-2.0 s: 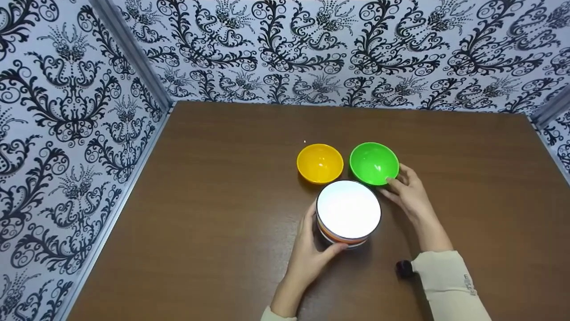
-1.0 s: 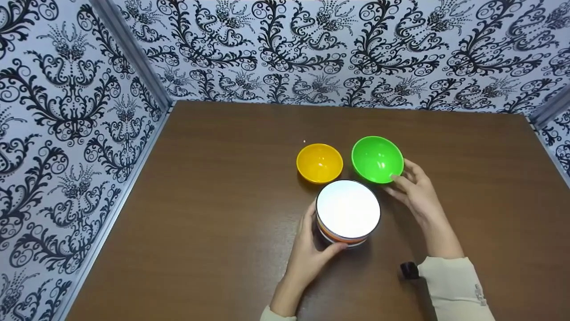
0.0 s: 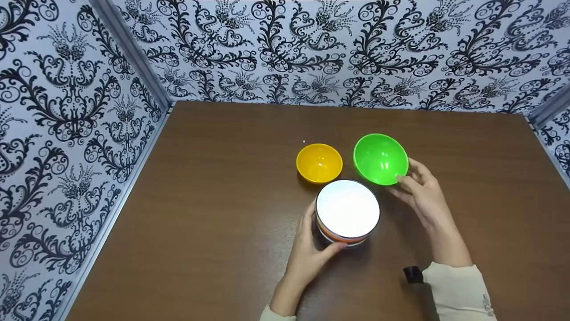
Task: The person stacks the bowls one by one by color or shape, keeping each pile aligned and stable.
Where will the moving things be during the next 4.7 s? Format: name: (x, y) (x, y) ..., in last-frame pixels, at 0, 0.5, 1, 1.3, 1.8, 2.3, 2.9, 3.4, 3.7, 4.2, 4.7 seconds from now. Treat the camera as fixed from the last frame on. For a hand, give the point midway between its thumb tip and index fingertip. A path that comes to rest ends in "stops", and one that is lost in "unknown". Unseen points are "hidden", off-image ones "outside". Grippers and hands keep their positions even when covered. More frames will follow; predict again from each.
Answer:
green plastic bowl: (380, 160) (382, 158) (380, 159) (378, 163) (375, 167) (370, 172) (361, 183) (354, 193) (353, 195) (352, 197) (351, 202)
right hand: (400, 169) (401, 167) (402, 168) (400, 170) (399, 174) (395, 178) (388, 186) (382, 194) (381, 196) (375, 208) (373, 211)

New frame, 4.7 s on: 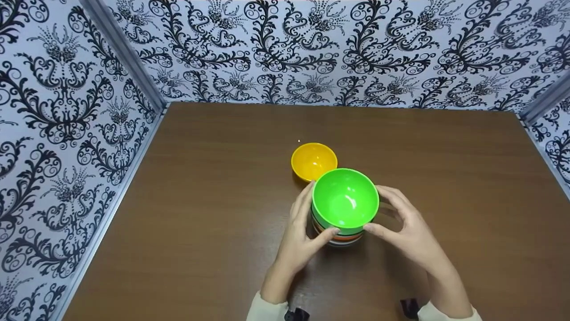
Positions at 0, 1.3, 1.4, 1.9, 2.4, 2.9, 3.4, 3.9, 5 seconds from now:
left hand: (329, 207) (328, 210) (327, 210) (325, 209) (323, 207) (323, 208) (323, 208) (323, 208) (316, 203)

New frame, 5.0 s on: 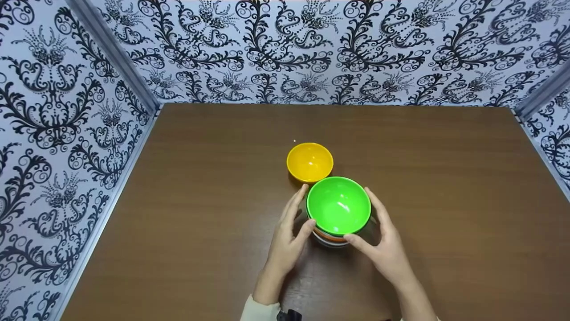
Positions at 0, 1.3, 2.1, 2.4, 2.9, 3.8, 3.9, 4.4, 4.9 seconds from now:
left hand: (312, 204) (296, 182) (299, 181) (300, 183) (299, 184) (294, 174) (294, 173) (297, 175) (299, 184)

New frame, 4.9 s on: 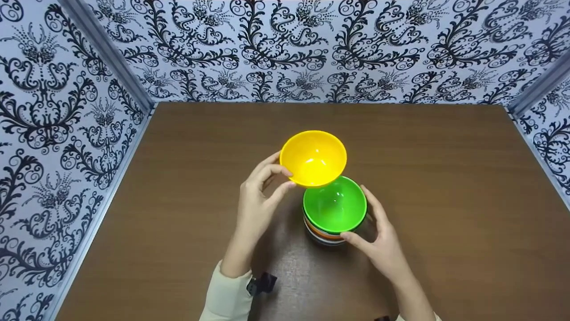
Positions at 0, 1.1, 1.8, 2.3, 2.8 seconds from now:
yellow plastic bowl: (313, 159) (335, 187) (336, 197) stops
left hand: (294, 182) (313, 207) stops

